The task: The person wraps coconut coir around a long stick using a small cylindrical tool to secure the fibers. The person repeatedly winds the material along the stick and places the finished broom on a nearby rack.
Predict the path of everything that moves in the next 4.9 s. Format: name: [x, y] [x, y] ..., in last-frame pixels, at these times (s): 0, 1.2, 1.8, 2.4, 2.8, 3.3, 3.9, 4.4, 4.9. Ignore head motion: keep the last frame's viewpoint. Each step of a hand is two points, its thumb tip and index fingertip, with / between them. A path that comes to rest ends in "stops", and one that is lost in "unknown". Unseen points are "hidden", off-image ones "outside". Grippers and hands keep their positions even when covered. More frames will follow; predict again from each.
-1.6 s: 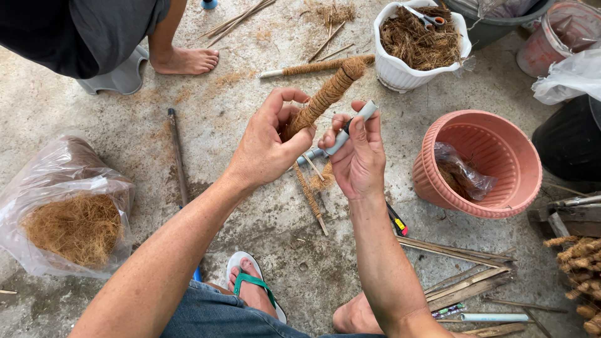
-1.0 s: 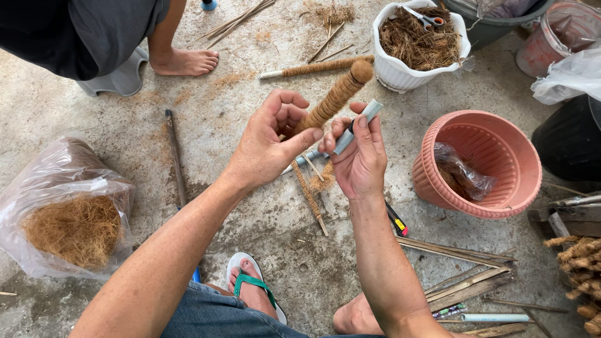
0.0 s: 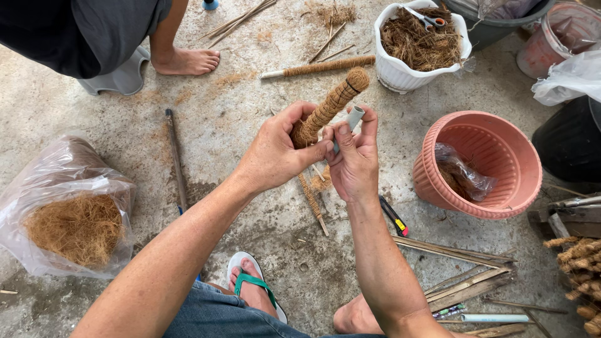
coir-wrapped pole: [321, 115] [324, 114] [331, 123] [325, 123] [342, 119] [370, 103] [345, 99] [323, 88] [323, 96]
short grey tube spool with black thread: [347, 127] [344, 133] [349, 131] [338, 126] [355, 125] [390, 111] [375, 94] [345, 97] [350, 93]
left hand: [329, 145]/[324, 118] [320, 138]/[317, 112] [338, 153]/[332, 129] [337, 146]/[340, 125] [345, 133]/[354, 112] [399, 114]/[394, 101] [384, 105]/[381, 87] [356, 97]/[356, 82] [355, 106]/[354, 90]
right hand: [345, 126]/[355, 107] [361, 125]/[349, 110] [344, 136]/[355, 113] [341, 134]/[335, 115] [355, 130]/[360, 114] [377, 118]/[390, 102] [358, 124]/[390, 81] [338, 124]/[344, 90] [338, 122]/[353, 97]

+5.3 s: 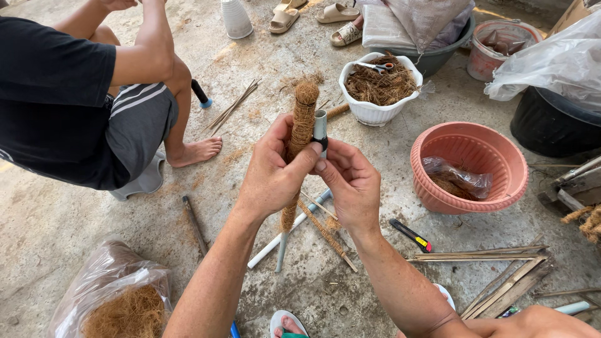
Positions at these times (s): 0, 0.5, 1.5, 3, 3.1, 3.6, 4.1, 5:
coir-wrapped pole: [299, 143] [304, 143] [301, 145] [296, 141] [299, 139] [309, 132] [314, 133] [316, 133]
short grey tube spool with black thread: [319, 141] [325, 140] [321, 136] [315, 133] [319, 129] [328, 130] [333, 132] [345, 137]
left hand: [315, 147]/[315, 130] [317, 147]/[318, 134] [329, 149]/[322, 130] [323, 143]/[319, 133] [323, 146]/[320, 132] [330, 145]/[325, 126] [331, 144]/[324, 124] [331, 141]/[329, 132]
right hand: [321, 164]/[323, 141] [328, 162]/[330, 138] [315, 167]/[330, 138] [320, 158]/[320, 141] [317, 159]/[324, 141] [324, 156]/[332, 131] [323, 158]/[335, 135] [342, 146]/[343, 128]

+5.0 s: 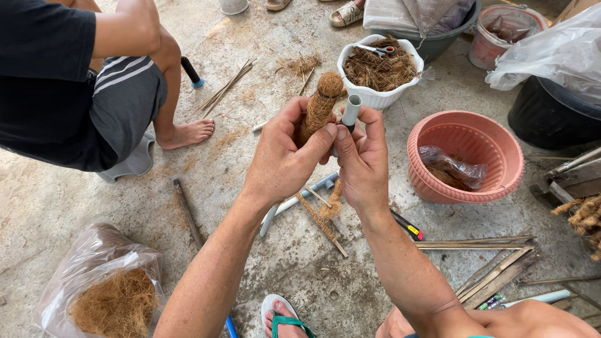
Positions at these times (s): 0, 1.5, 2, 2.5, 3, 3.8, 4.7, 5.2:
coir-wrapped pole: [316, 116] [316, 123] [318, 130] [321, 143] [318, 130] [336, 134] [341, 143] [343, 144]
short grey tube spool with black thread: [347, 122] [362, 115] [368, 116] [358, 128] [357, 136] [359, 140] [369, 147] [363, 152]
left hand: [333, 125]/[331, 117] [331, 129]/[332, 102] [327, 134]/[339, 120] [314, 136]/[330, 111] [326, 137]/[324, 118] [343, 146]/[343, 122] [346, 153]/[354, 138] [349, 152]/[348, 136]
right hand: [344, 131]/[346, 113] [385, 97]/[350, 88] [368, 111]/[363, 94] [358, 120]/[357, 107] [367, 123]/[355, 112] [364, 133]/[365, 126] [382, 137]/[374, 127] [384, 136]/[375, 125]

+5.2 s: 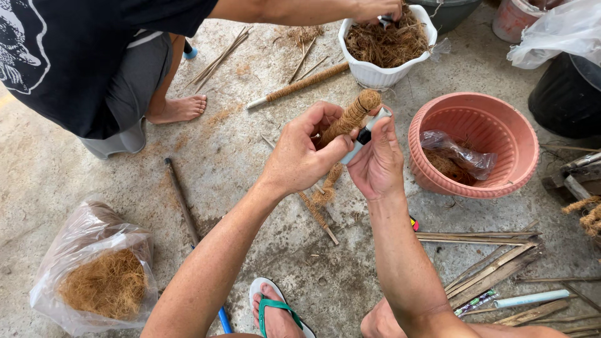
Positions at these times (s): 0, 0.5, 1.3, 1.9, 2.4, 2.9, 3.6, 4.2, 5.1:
coir-wrapped pole: [340, 129] [345, 140] [338, 135] [330, 130] [345, 127] [326, 127] [317, 134] [310, 126] [316, 123]
short grey tube spool with black thread: [364, 136] [373, 136] [367, 133] [368, 129] [378, 126] [371, 129] [383, 125] [384, 126] [374, 132]
left hand: [346, 138]/[347, 119] [354, 154]/[350, 130] [348, 148]/[335, 125] [339, 140]/[338, 129] [345, 144]/[346, 126] [337, 138]/[336, 119] [334, 144]/[318, 120] [325, 137]/[318, 117] [321, 132]/[322, 114]
right hand: [388, 119]/[379, 105] [402, 114]/[371, 126] [392, 117]/[367, 108] [396, 115]/[370, 102] [384, 119]/[380, 105] [386, 122]/[375, 106] [395, 121]/[383, 109] [398, 116]/[386, 104] [367, 118]/[370, 117]

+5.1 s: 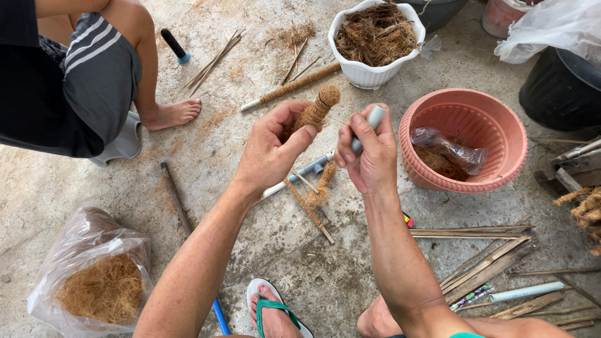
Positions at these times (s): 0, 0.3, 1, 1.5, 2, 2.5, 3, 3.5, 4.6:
coir-wrapped pole: [309, 121] [311, 128] [309, 123] [300, 137] [300, 129] [293, 118] [299, 129] [304, 133] [301, 124]
short grey tube spool with black thread: [367, 129] [360, 127] [382, 123] [381, 116] [379, 116] [360, 113] [347, 123] [342, 120] [329, 112]
left hand: [314, 131]/[315, 112] [324, 142]/[309, 118] [320, 136]/[316, 122] [324, 141]/[305, 114] [317, 136]/[301, 106] [305, 127]/[300, 95] [323, 137]/[316, 111] [333, 139]/[331, 117] [340, 129]/[330, 103]
right hand: [360, 115]/[363, 114] [378, 112]/[359, 97] [406, 105]/[379, 94] [374, 108]/[378, 92] [379, 109]/[380, 96] [365, 110]/[354, 98] [359, 121]/[342, 96] [335, 132]/[345, 111] [329, 140]/[336, 121]

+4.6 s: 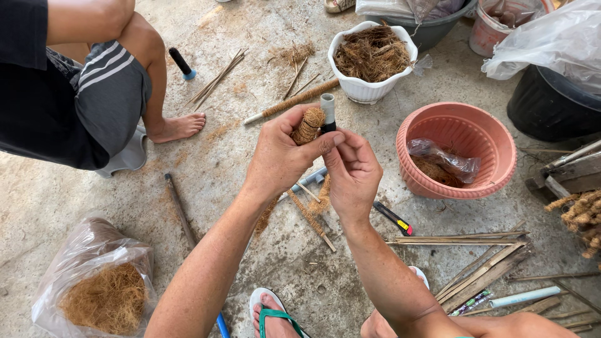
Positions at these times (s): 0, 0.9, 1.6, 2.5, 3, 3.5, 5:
coir-wrapped pole: [304, 132] [304, 133] [303, 130] [307, 131] [312, 132] [321, 137] [301, 137]
short grey tube spool with black thread: [329, 122] [327, 119] [325, 117] [331, 121] [337, 123] [348, 135] [390, 119]
left hand: [341, 137]/[330, 113] [334, 136]/[329, 133] [331, 131]/[328, 123] [336, 139]/[328, 120] [338, 141]/[332, 126] [336, 145]/[331, 129] [321, 149]/[309, 122]
right hand: [330, 148]/[335, 130] [329, 150]/[335, 136] [323, 150]/[332, 134] [319, 153]/[336, 132] [352, 138]/[347, 105] [355, 129]/[351, 114] [391, 112]/[397, 107]

